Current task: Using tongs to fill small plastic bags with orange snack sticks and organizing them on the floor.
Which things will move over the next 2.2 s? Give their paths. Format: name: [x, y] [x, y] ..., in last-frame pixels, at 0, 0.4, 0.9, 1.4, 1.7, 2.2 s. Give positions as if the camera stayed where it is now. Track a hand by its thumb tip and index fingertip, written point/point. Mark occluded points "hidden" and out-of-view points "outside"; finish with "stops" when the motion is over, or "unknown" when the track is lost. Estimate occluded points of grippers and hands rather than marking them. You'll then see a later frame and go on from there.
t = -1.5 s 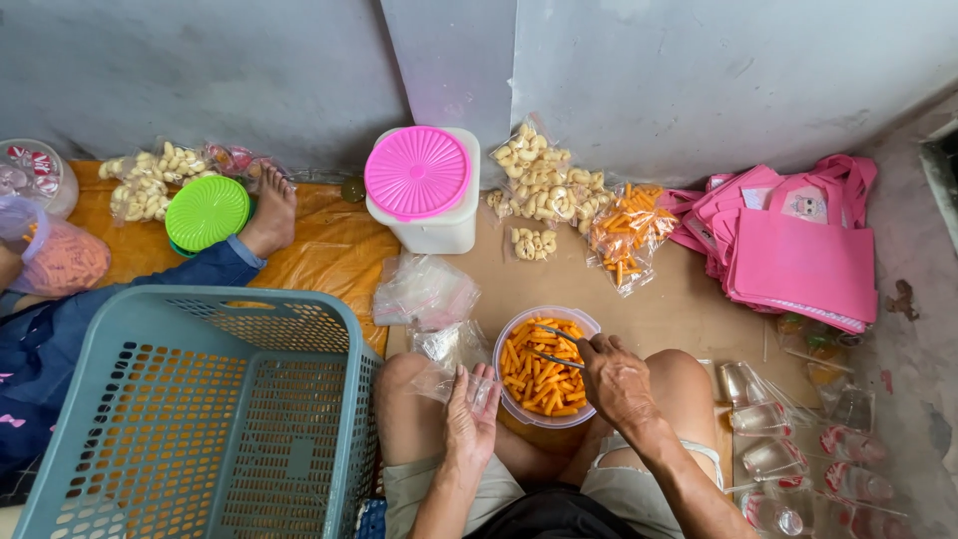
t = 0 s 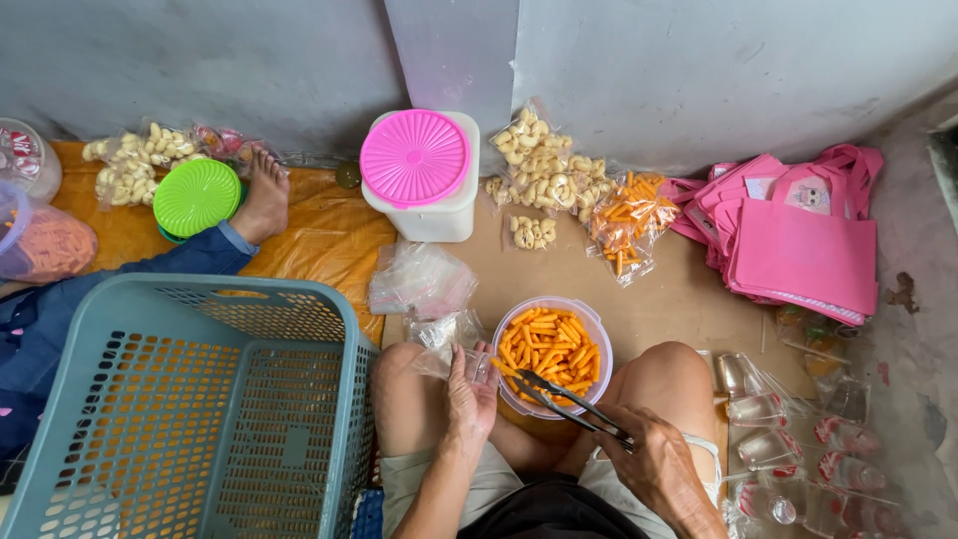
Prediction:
black metal tongs: [569, 407] [564, 395] [551, 383] [533, 392] [559, 377] [566, 366]
left hand: [455, 349]/[466, 343] [454, 352]/[464, 349] [448, 357]/[461, 349] [484, 358]/[492, 356] [453, 353]/[464, 351] [453, 352]/[465, 347]
right hand: [600, 437]/[592, 413] [590, 425]/[588, 393] [572, 403]/[572, 391] [563, 419]/[560, 389] [580, 407]/[581, 383] [588, 392]/[588, 374]

